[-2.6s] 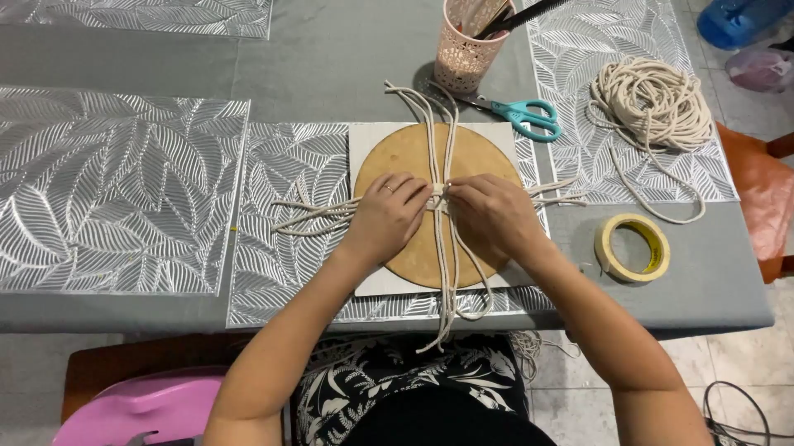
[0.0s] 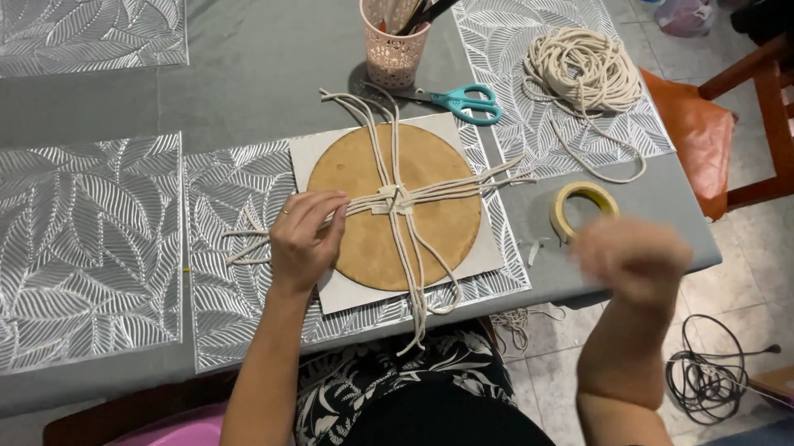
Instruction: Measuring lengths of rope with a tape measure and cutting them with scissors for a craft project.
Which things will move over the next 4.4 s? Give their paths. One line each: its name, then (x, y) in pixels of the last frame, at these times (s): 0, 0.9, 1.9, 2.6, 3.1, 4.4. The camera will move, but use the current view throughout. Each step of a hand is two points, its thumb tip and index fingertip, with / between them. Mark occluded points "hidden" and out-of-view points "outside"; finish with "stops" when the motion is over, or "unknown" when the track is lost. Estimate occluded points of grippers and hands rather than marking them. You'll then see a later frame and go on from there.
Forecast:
green tape measure: hidden hidden hidden hidden (357, 349) (422, 109)
coil of cream rope: (583, 72) (582, 70) (569, 51) (566, 74) (560, 94) (576, 76)
left hand: (346, 207)/(346, 200) (311, 188)/(314, 182) (241, 394)/(250, 407) (287, 354)/(275, 365) (369, 350)/(363, 343) (335, 132)/(327, 131)
right hand: (585, 235)/(575, 262) (642, 65)/(650, 64) (570, 104)/(570, 103) (571, 120)/(570, 120) (535, 169)/(528, 177) (469, 95)/(469, 92)

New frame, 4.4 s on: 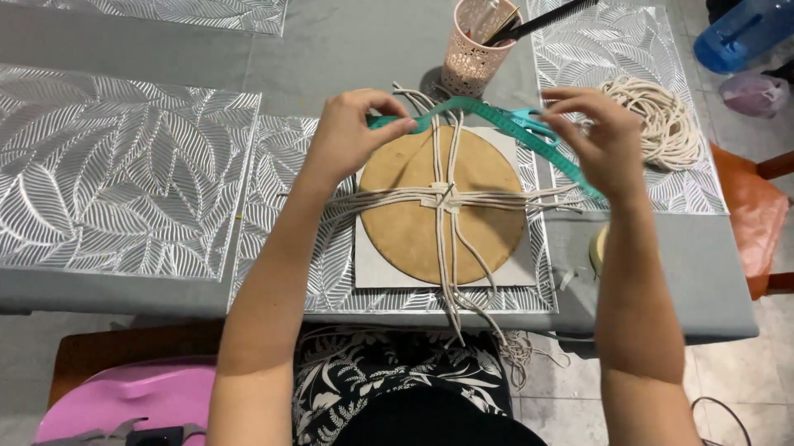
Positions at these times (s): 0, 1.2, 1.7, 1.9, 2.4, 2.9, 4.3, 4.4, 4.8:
green tape measure: (502, 121) (478, 223) (488, 227) (482, 222) (462, 225) (464, 151) (359, 119) (358, 122) (358, 128)
coil of cream rope: (655, 121) (635, 119) (637, 118) (637, 118) (637, 118) (640, 120) (614, 133) (612, 133) (607, 136)
left hand: (416, 126)/(408, 124) (441, 119)/(415, 80) (441, 120)/(445, 105) (439, 131)/(448, 110) (441, 132)/(438, 121) (431, 89)/(433, 90) (132, 82)/(134, 83) (129, 88)/(132, 88) (125, 96)/(131, 99)
right hand: (547, 119)/(547, 116) (483, 132)/(478, 140) (449, 146)/(453, 142) (447, 146)/(451, 142) (440, 155)/(441, 152) (459, 162)/(460, 148) (509, 132)/(502, 146) (507, 132)/(499, 143) (503, 136)/(494, 145)

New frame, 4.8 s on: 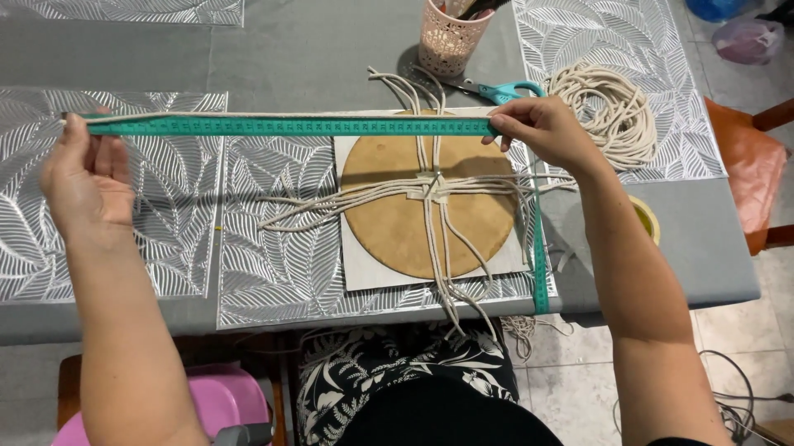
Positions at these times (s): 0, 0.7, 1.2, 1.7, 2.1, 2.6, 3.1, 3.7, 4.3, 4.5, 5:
teal-handled scissors: (499, 93) (499, 93) (499, 93) (499, 93) (499, 93) (499, 93) (499, 93) (512, 107) (534, 248) (509, 209) (506, 198)
green tape measure: (335, 126) (338, 130) (302, 175) (305, 301) (307, 392) hidden hidden hidden hidden hidden hidden
coil of cream rope: (602, 114) (603, 115) (605, 114) (627, 119) (642, 130) (613, 124) (620, 116) (619, 117) (600, 125) stops
left hand: (76, 116)/(84, 117) (74, 121)/(84, 121) (1, 161)/(9, 163) unknown
right hand: (491, 122)/(481, 131) (494, 121)/(486, 128) (507, 114)/(500, 111) (553, 79)/(543, 79) (556, 82)/(549, 80) (505, 118)/(498, 115) (516, 100)/(508, 81) (529, 116)/(509, 90) (525, 245)/(519, 271) (493, 208)/(487, 239) (486, 194)/(481, 218)

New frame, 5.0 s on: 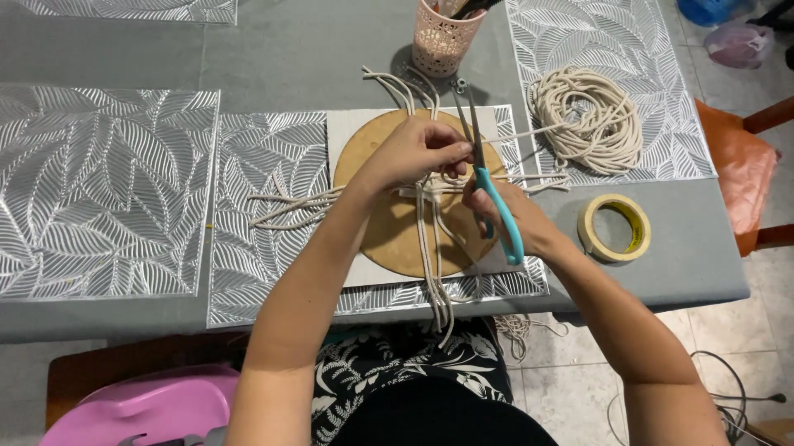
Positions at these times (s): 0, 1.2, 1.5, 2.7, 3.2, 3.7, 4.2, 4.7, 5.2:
teal-handled scissors: (486, 186) (484, 93) stops
cut lengths of cream rope: hidden (384, 194) (428, 161) (394, 39) (341, 146) (327, 162) (314, 163) (324, 163) (329, 163)
left hand: (469, 152)/(474, 157) (384, 113)/(391, 114) (442, 83)/(452, 78) unknown
right hand: (474, 188)/(470, 213) (461, 135)/(463, 127) (483, 99)/(484, 95) (533, 97)/(528, 122) (457, 126)/(442, 122) (454, 117)/(457, 112) (459, 126)/(455, 115) (462, 131)/(476, 111) (506, 105)/(493, 86)

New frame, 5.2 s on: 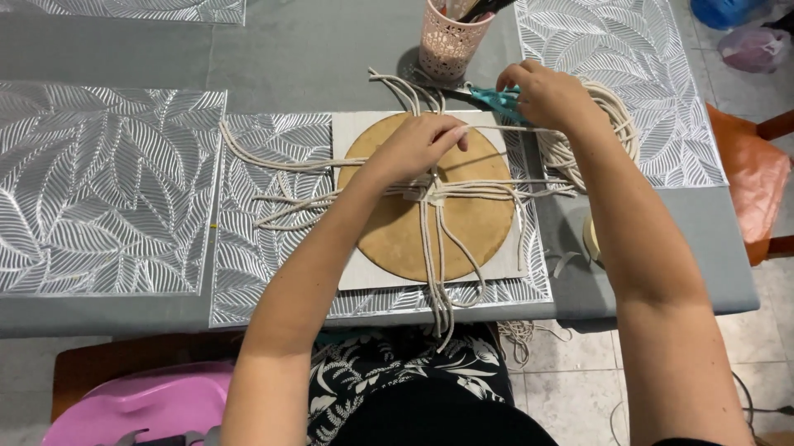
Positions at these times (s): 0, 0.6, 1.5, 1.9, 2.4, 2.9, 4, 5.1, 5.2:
teal-handled scissors: (494, 100) (583, 134) (488, 169) (493, 175) (526, 128) (523, 109) (527, 119) stops
coil of cream rope: (602, 130) (585, 119) (585, 133) stops
cut lengths of cream rope: (335, 164) (338, 163) (335, 161) (335, 162) (283, 169) (208, 355) (445, 288) (383, 285) (402, 275)
left hand: (464, 129)/(462, 153) (468, 129)/(465, 153) (478, 135)/(477, 158) (482, 139)/(477, 163) (330, 42)/(340, 79) (134, 299)/(205, 306) (431, 298)/(442, 312) (151, 391)/(167, 418) (197, 380)/(253, 358)
right hand: (515, 107)/(502, 87) (558, 150)/(568, 160) (481, 169)/(467, 196) (483, 173)/(469, 198) (519, 143)/(534, 119) (535, 121)/(538, 103) (468, 275)/(470, 268) (534, 202)/(544, 190) (512, 205)/(519, 193)

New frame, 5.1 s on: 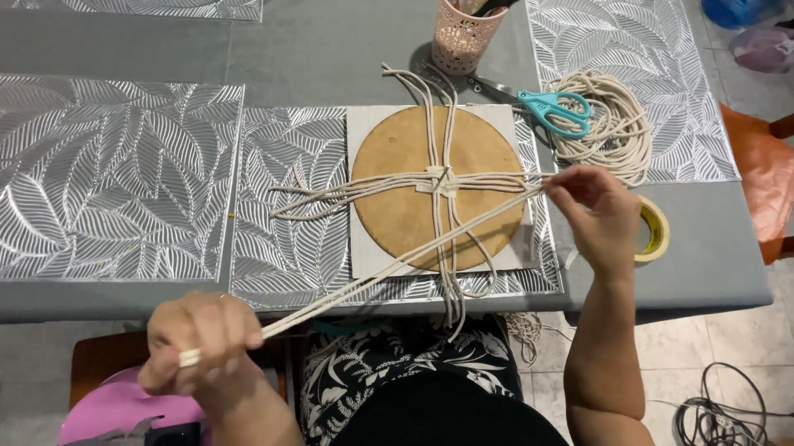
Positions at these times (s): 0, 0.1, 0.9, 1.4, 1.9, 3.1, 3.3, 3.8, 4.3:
cut lengths of cream rope: (397, 266) (415, 255) (468, 211) (471, 215) (469, 202) (480, 238) (478, 250) (348, 115) (305, 123)
left hand: (177, 358)/(191, 387) (222, 346)/(276, 325) (467, 220)/(452, 250) (467, 219)/(454, 247) (452, 222)/(458, 206) (403, 268)/(407, 255) (401, 278)/(404, 271) (275, 157)/(273, 149) (259, 149)/(250, 153)
right hand: (544, 190)/(554, 178) (523, 192)/(529, 180) (481, 208)/(471, 196) (472, 236)/(467, 202) (494, 193)/(496, 183) (565, 219)/(569, 213) (564, 231)/(572, 223) (429, 80)/(429, 67) (354, 88)/(352, 88)

